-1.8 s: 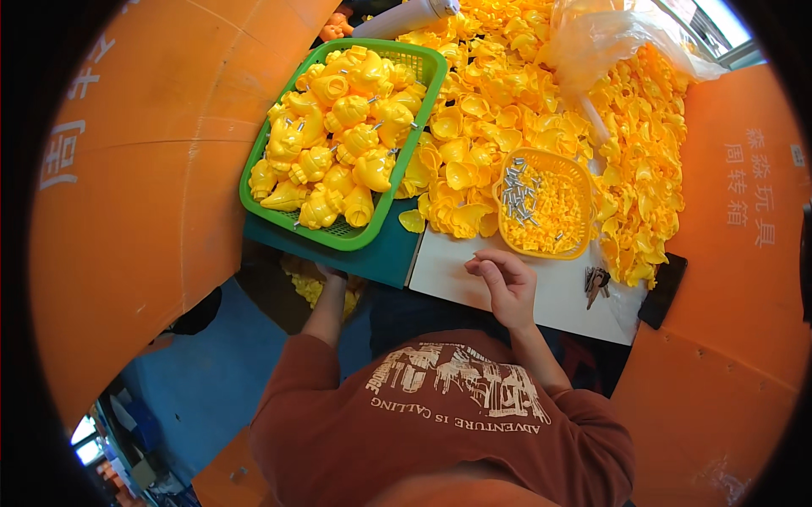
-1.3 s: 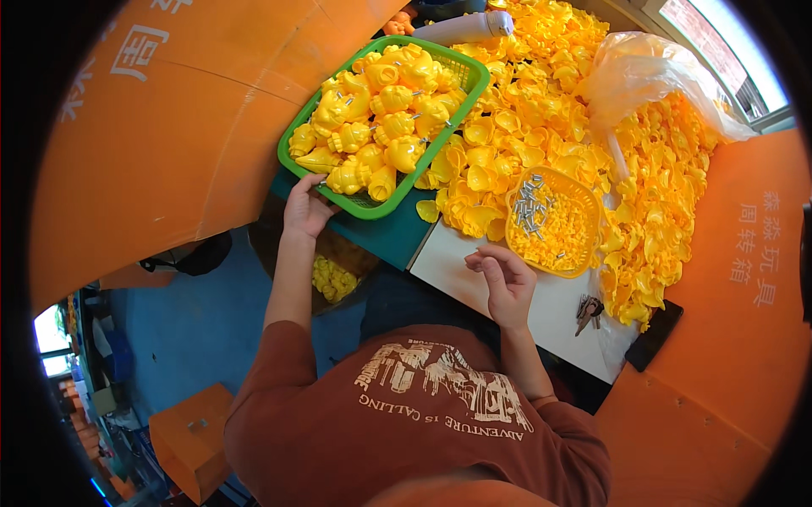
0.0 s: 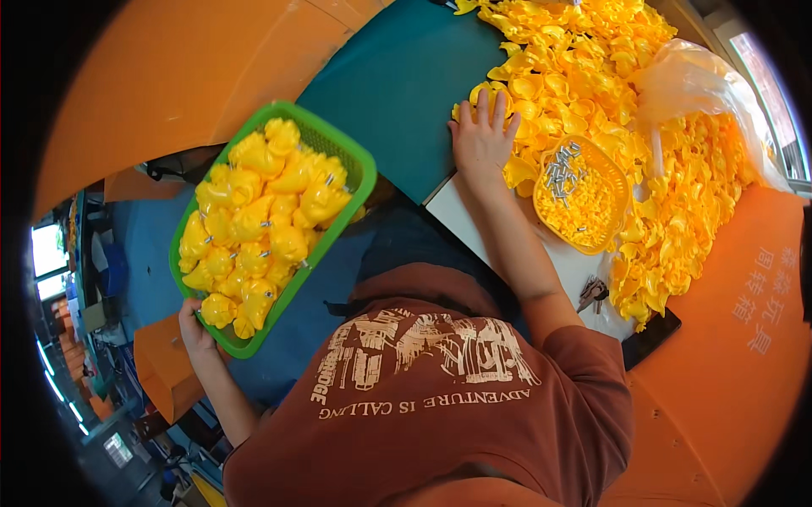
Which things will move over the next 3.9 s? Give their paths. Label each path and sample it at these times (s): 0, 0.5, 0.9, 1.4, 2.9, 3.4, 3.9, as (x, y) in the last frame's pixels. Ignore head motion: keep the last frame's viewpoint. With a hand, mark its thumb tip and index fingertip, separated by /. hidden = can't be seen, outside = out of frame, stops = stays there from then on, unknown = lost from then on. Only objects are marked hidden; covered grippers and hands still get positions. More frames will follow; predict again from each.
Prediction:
green plastic mesh basket: (270, 228) (272, 222) (255, 173) (229, 215) (386, 62) stops
heap of assembled yellow toys: (260, 222) (291, 206) (313, 192) stops
left hand: (200, 299)/(203, 279) (260, 215)/(257, 214) (265, 179)/(263, 175) (219, 238)/(215, 236) (303, 180)/(298, 176) (336, 140)/(337, 126) (379, 115)/(387, 103)
right hand: (447, 127)/(460, 107) (446, 127)/(463, 107) (443, 130)/(459, 110) (436, 132)/(453, 113) (379, 230)/(372, 219) (387, 214)/(385, 190) (379, 235)/(377, 208)

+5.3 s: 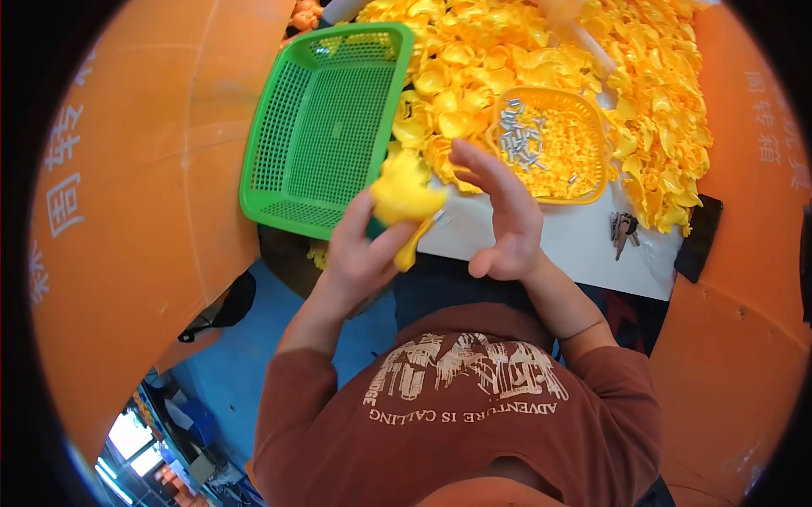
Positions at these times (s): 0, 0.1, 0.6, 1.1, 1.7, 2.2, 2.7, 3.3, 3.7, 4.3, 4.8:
yellow toy body with metal pin: (406, 196) (482, 125) (588, 53) (577, 77) (593, 96) (575, 71) (574, 71) (564, 73) (560, 64) (558, 59) (560, 55)
left hand: (401, 233)/(410, 216) (458, 175)/(479, 155) (569, 74)/(554, 31) (531, 38)/(536, 36) (601, 102)/(584, 70) (567, 65)/(557, 57) (540, 50)/(558, 49) (536, 42)/(563, 49) (529, 37)/(556, 42) (528, 31)/(552, 31) (570, 56)/(562, 32)
right hand: (459, 274)/(467, 155) (482, 219)/(517, 106) (593, 78)/(597, 41) (582, 95)/(593, 61) (629, 90)/(583, 66) (591, 95)/(609, 67) (578, 95)/(602, 65) (573, 99)/(592, 65) (571, 93)/(590, 55) (560, 90)/(578, 53) (568, 90)/(582, 52)

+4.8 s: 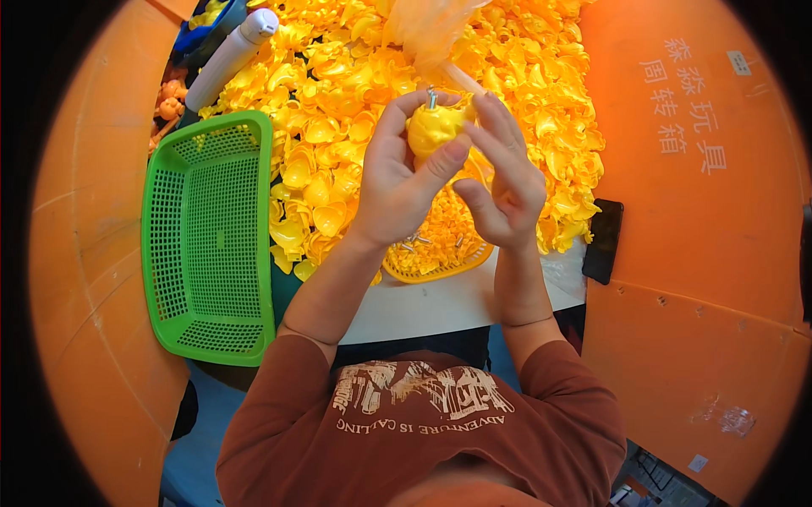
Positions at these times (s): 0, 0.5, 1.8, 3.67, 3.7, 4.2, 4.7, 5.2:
yellow toy body with metal pin: (438, 131) (479, 144) (456, 136) (417, 114) (422, 112) (407, 122) (407, 126) (408, 131)
left hand: (449, 135)/(440, 95) (481, 168)/(473, 111) (458, 129)/(462, 109) (377, 89)/(417, 84) (379, 91)/(419, 85) (369, 93)/(427, 92) (369, 96)/(432, 96) (369, 91)/(429, 99)
right hand: (449, 169)/(464, 123) (509, 142)/(500, 116) (456, 160)/(473, 115) (474, 120)/(488, 113) (473, 121)/(486, 114) (453, 138)/(456, 114) (456, 131)/(458, 113) (472, 131)/(475, 116)

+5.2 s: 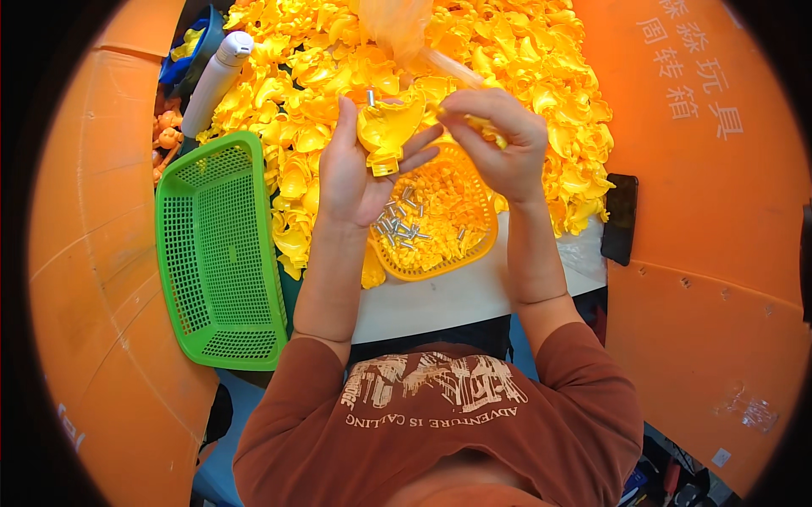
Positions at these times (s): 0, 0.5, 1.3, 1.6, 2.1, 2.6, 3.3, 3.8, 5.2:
yellow toy body with metal pin: (387, 131) (409, 144) (413, 119) (419, 119) (406, 108) (392, 110) (425, 136) (422, 144) (418, 122)
yellow toy half shell: hidden hidden (482, 105) (431, 116) (414, 103) (398, 112) (428, 142) (425, 150) (422, 128)
left hand: (339, 98)/(404, 94) (375, 102)/(417, 123) (366, 103)/(408, 93) (373, 108)/(410, 91) (343, 109)/(393, 86) (329, 129)/(374, 88) (368, 147)/(407, 101) (382, 172)/(411, 111) (412, 148)/(409, 92)
right hand: (451, 121)/(449, 105) (438, 134)/(431, 112) (497, 86)/(478, 65) (424, 135)/(438, 70) (425, 135)/(432, 93) (406, 144)/(416, 122) (464, 104)/(444, 81) (459, 119)/(432, 103) (426, 146)/(414, 100)

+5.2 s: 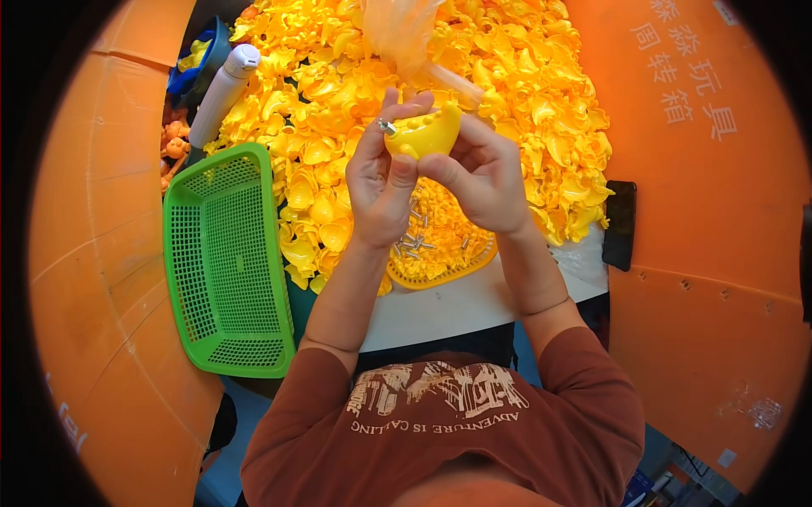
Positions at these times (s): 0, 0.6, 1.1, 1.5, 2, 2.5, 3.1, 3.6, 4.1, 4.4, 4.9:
yellow toy body with metal pin: (422, 134) (406, 113) (429, 132) (272, 168) (212, 301) stops
yellow toy half shell: (426, 141) (410, 116) (432, 139) (273, 172) (212, 301) stops
left hand: (417, 159)/(414, 106) (358, 119)/(405, 96) (429, 159)/(414, 108) (301, 169)/(262, 149) (322, 163)/(307, 146) (388, 120)/(383, 106) (394, 127)/(390, 120) (363, 116)/(357, 107) (356, 177)/(347, 170) (337, 235)/(331, 228) (357, 128)/(351, 121)
right hand: (431, 157)/(418, 113) (407, 154)/(415, 114) (451, 150)/(440, 98) (476, 100)/(479, 73) outside/(651, 500) (661, 490)/(651, 473) (715, 377)/(703, 379) (730, 331)/(716, 332) (725, 340)/(717, 325) (700, 378)/(695, 346) (414, 127)/(417, 115)

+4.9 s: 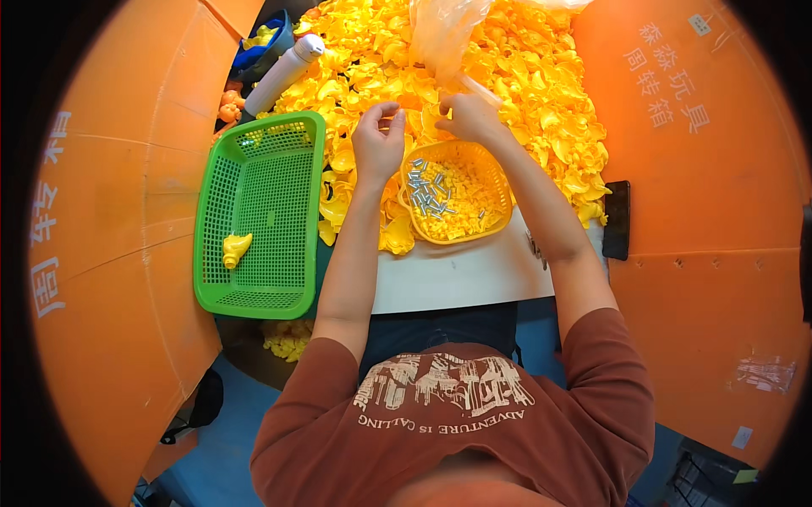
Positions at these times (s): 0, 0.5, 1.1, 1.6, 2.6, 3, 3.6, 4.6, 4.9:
yellow toy half shell: hidden (390, 102) (369, 101) (390, 114) hidden hidden hidden hidden hidden
yellow toy half shell: hidden hidden (426, 113) (425, 119) (465, 102) hidden hidden hidden hidden
yellow toy half shell: hidden hidden hidden hidden hidden hidden (481, 111) (396, 112) (423, 120)
left hand: (401, 112)/(396, 107) (400, 104)/(400, 101) (379, 103)/(377, 98) (406, 110)/(402, 100) (350, 103)/(348, 99) (361, 101)/(359, 98) (444, 120)/(438, 106) (404, 109)/(402, 100) (437, 122)/(435, 113)
right hand: (442, 124)/(446, 116) (408, 103)/(413, 97) (429, 112)/(433, 108) (435, 128)/(431, 116) (471, 104)/(463, 91) (527, 103)/(524, 82) (497, 95)/(496, 94) (464, 195)/(476, 196) (465, 139)/(470, 133)

